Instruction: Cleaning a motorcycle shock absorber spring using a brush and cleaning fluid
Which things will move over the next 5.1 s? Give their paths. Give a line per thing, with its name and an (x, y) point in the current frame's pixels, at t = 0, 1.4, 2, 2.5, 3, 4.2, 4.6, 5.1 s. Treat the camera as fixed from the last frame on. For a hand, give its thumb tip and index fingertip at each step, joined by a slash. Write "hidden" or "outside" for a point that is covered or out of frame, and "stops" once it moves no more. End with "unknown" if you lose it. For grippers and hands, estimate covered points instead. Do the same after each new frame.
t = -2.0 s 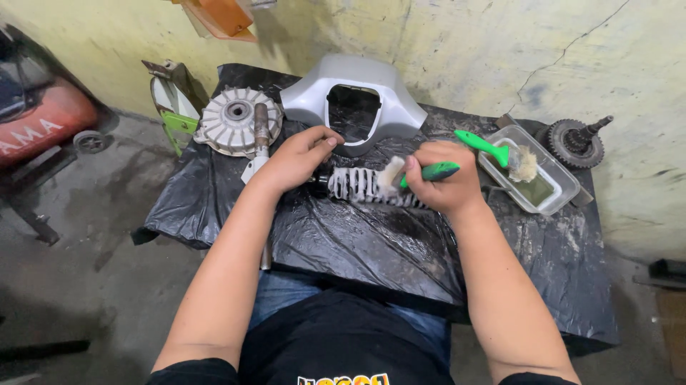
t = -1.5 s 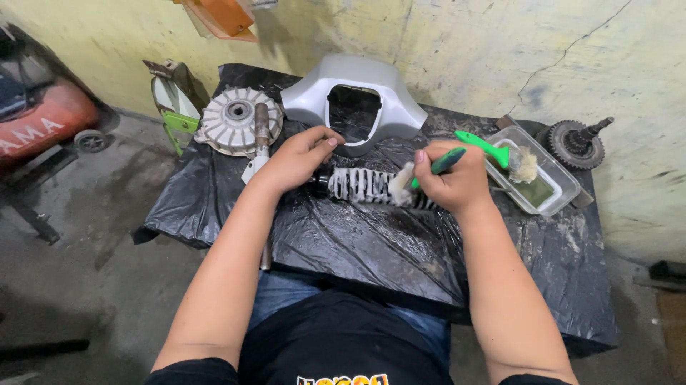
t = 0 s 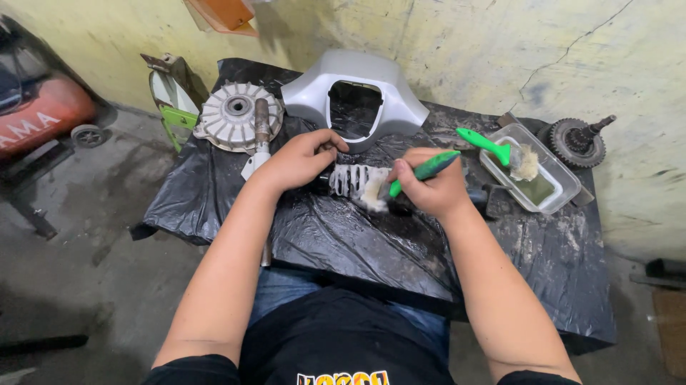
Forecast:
green-handled paintbrush with dark grip: (409, 179) (392, 170) (461, 145) (390, 186) (390, 169) (413, 170) (406, 173) (415, 174)
right hand: (392, 160)/(394, 185) (379, 155)/(388, 166) (454, 121)/(470, 153) (361, 185)/(373, 173) (380, 158)/(382, 156) (404, 155)/(408, 171) (392, 160)/(394, 169) (406, 156)/(416, 170)

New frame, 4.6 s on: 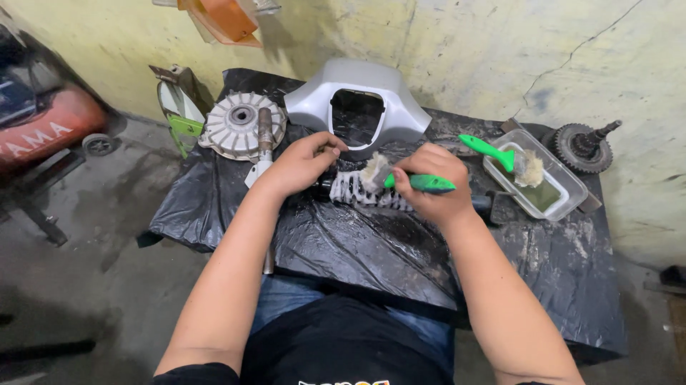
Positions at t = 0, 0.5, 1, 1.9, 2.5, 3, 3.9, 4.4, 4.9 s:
green-handled paintbrush with dark grip: (406, 181) (416, 181) (405, 187) (383, 182) (378, 193) (418, 179) (422, 171) (437, 165) (430, 172)
right hand: (392, 168)/(395, 176) (407, 164)/(417, 177) (393, 168)/(405, 184) (373, 178)/(372, 175) (369, 183)/(367, 184) (412, 162)/(416, 176) (417, 149)/(415, 172) (427, 143)/(432, 169) (420, 151)/(440, 180)

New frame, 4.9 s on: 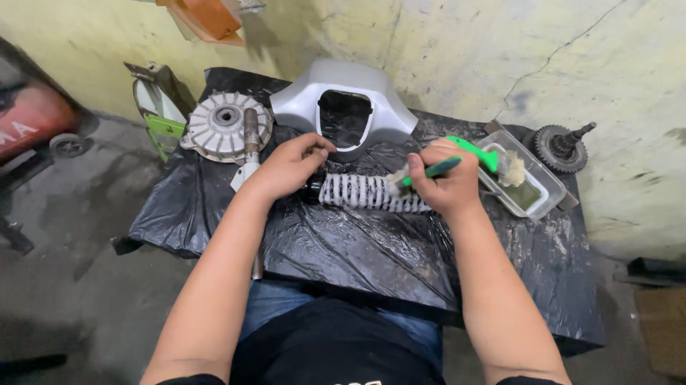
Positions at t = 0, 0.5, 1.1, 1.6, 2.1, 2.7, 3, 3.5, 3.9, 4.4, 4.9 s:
green-handled paintbrush with dark grip: (420, 174) (458, 152) (445, 158) (427, 166) (449, 151) (443, 156) (394, 173) (399, 174) (424, 175) (380, 194) (397, 187)
right hand: (410, 154)/(430, 182) (455, 134)/(459, 157) (441, 137)/(438, 163) (415, 149)/(424, 168) (443, 131)/(455, 163) (438, 135)/(451, 162) (387, 156)/(387, 173) (384, 166)/(392, 172) (408, 164)/(424, 178) (371, 179)/(379, 194) (382, 172)/(388, 183)

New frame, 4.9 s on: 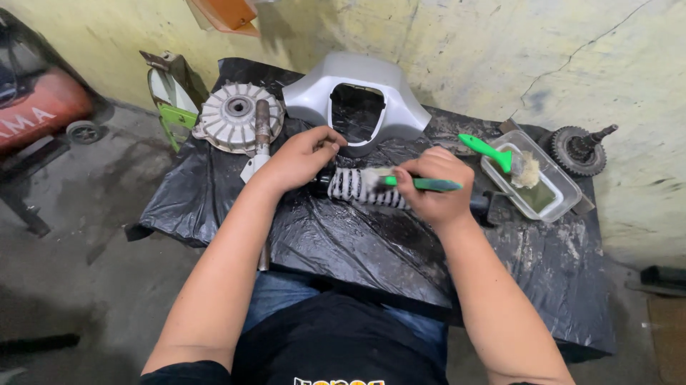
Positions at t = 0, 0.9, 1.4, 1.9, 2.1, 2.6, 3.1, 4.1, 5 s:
green-handled paintbrush with dark grip: (408, 183) (455, 147) (440, 149) (433, 167) (438, 161) (393, 185) (451, 164) (463, 168) (482, 167)
right hand: (393, 167)/(399, 179) (464, 125)/(454, 137) (426, 138)/(438, 153) (422, 149)/(430, 162) (424, 151)/(445, 163) (377, 195)/(384, 197) (433, 148)/(443, 167) (461, 128)/(452, 162) (495, 130)/(467, 155)

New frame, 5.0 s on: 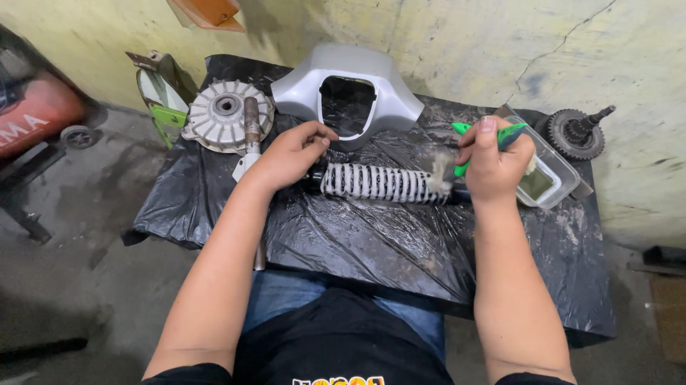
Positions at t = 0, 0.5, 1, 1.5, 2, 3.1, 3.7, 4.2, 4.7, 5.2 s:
green-handled paintbrush with dark grip: (475, 157) (462, 163) (456, 156) (461, 168) (464, 151) (471, 160) (477, 154) (476, 154) (477, 158) (479, 145)
right hand: (486, 118)/(460, 145) (461, 128)/(447, 159) (454, 127)/(452, 148) (452, 121)/(442, 156) (466, 120)/(458, 143) (484, 119)/(458, 150) (489, 121)/(465, 145) (490, 108)/(464, 134) (489, 117)/(459, 146) (484, 106)/(468, 131)

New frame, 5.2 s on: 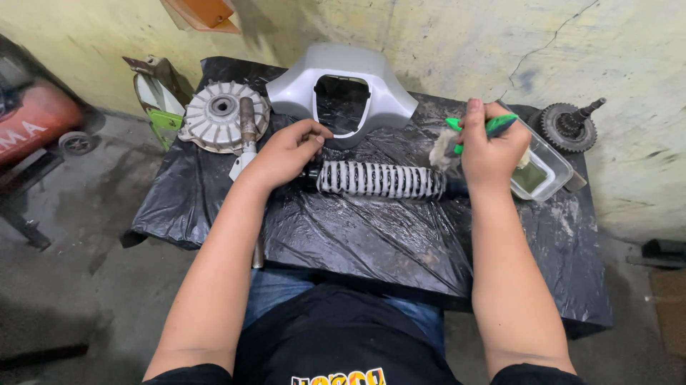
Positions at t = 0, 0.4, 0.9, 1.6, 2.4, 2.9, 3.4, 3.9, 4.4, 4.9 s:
green-handled paintbrush with dark grip: (472, 139) (478, 143) (452, 142) (395, 168) (448, 150) (463, 146) (452, 147) (449, 146) (449, 149) (458, 141)
right hand: (475, 101)/(460, 126) (501, 106)/(468, 129) (449, 113)/(440, 125) (385, 150)/(382, 166) (447, 118)/(438, 147) (467, 108)/(463, 141) (449, 120)/(459, 149) (447, 116)/(458, 144) (447, 118)/(455, 145) (453, 109)/(454, 129)

